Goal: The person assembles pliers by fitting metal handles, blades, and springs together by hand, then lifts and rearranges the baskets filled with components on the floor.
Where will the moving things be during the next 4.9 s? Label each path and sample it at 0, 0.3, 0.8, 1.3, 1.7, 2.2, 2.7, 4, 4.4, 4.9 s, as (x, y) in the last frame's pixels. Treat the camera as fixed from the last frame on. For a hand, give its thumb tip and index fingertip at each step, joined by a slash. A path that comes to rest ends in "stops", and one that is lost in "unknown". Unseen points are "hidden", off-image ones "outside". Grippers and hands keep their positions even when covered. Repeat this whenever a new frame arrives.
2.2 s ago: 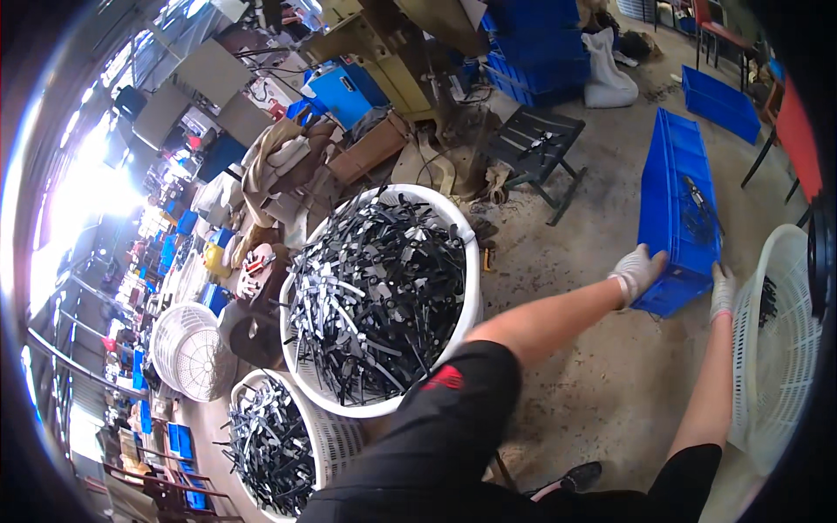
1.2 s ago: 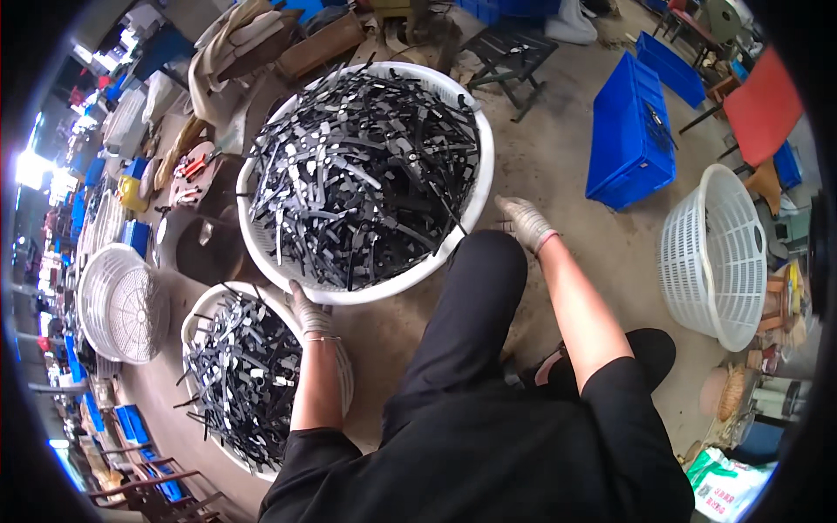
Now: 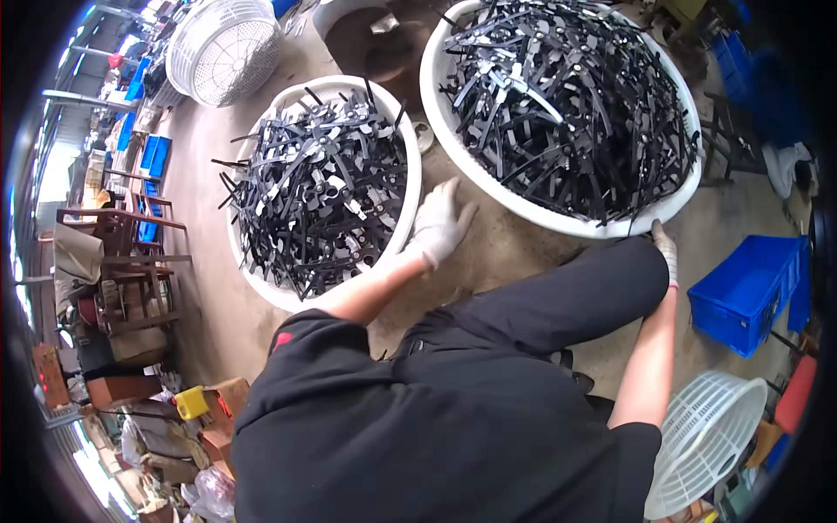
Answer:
large white basket of plier parts: (562, 115) (560, 108) (573, 115) (571, 111) (569, 114) (563, 114) (570, 112) (584, 112) (574, 108) (574, 108)
small wooden folding stool with woven seat: (546, 354) (546, 354) (546, 354) (546, 354) (546, 354) (546, 354) (538, 361) hidden hidden (606, 405)
left hand: (466, 199)/(450, 180) (458, 190)/(450, 183) (439, 117)/(434, 122) (455, 142)/(449, 150) (455, 148)/(448, 155) (442, 141)/(432, 157) (435, 150)/(440, 156) (454, 167)/(433, 172) (460, 165)/(457, 174) (331, 285)/(351, 271)
right hand: (651, 215)/(637, 221) (649, 213)/(634, 227) (663, 201)/(658, 212) (681, 176)/(674, 191) (683, 185)/(673, 200) (661, 276)/(651, 281) (545, 361)/(536, 361) (612, 347)/(608, 345) (565, 373)/(564, 367) (608, 367)/(611, 362)

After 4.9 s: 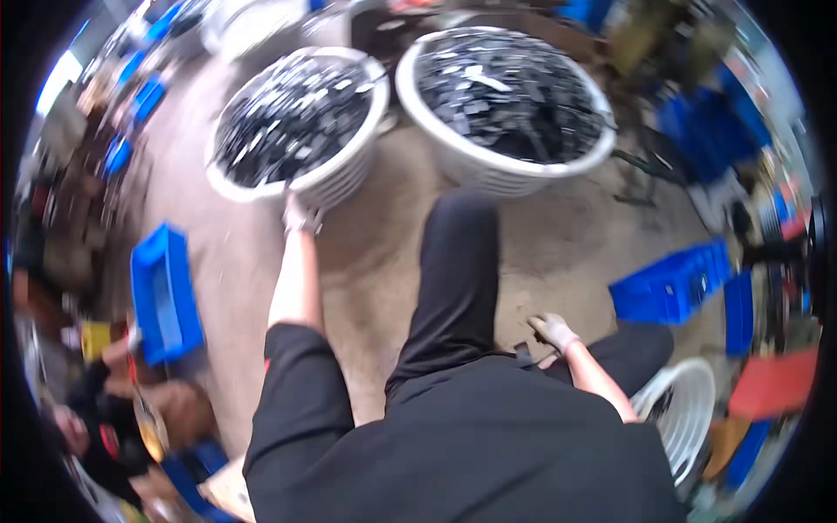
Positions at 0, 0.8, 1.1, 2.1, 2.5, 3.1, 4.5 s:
large white basket of plier parts: (505, 107) (505, 107) (505, 107) (505, 107) (505, 107) (505, 107) (526, 110)
smaller white basket of plier parts: (298, 127) (289, 139) (269, 137) (297, 124) stops
small wooden folding stool with woven seat: (526, 356) (509, 348) stops
left hand: (273, 192)/(291, 195) (268, 200)/(267, 210) (259, 205)/(268, 211) (386, 194)/(387, 201) (481, 98)/(492, 99) (527, 135)/(540, 141) (511, 124)/(509, 134)
right hand: (522, 318)/(526, 322) (570, 201)/(569, 209) (572, 196)/(563, 206) (605, 235)/(593, 235) (601, 225)/(593, 227) (589, 242)/(581, 237) (617, 207)/(605, 201)

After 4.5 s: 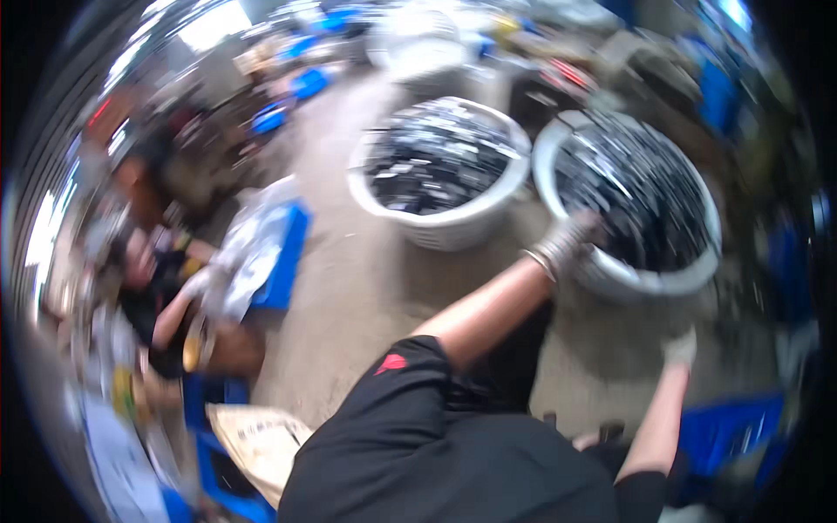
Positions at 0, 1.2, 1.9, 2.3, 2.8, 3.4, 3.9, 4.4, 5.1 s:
large white basket of plier parts: (628, 203) (610, 215) (613, 201) (620, 194) (621, 204) (622, 216) (623, 232) (611, 174) (611, 174)
left hand: (594, 211)/(593, 220) (514, 215)/(521, 227) (502, 227)/(493, 245) (509, 224)/(497, 260) (540, 266)/(541, 275) (525, 212)/(519, 227) (510, 224)/(495, 238) (531, 262)/(513, 276) (428, 484)/(435, 494)
right hand: (689, 318)/(679, 309) (696, 256)/(687, 259) (692, 264)/(681, 279) (683, 264)/(672, 277) (691, 268)/(675, 282) (588, 260)/(575, 270) (572, 265)/(566, 270) (627, 315)/(615, 327) (737, 296)/(739, 307)

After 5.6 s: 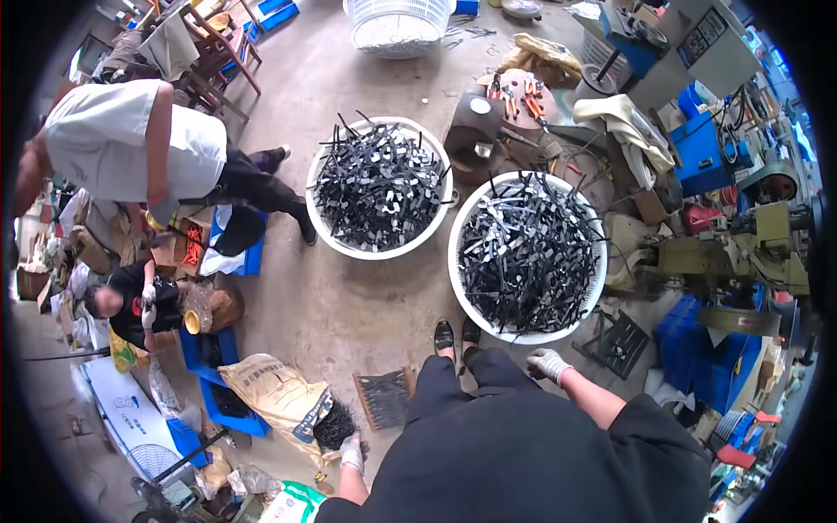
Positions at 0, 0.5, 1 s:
left hand: (361, 428)/(364, 433) (355, 395)/(359, 397) (359, 371)/(362, 374)
right hand: (527, 357)/(526, 358) (537, 340)/(535, 339) (543, 325)/(544, 326)

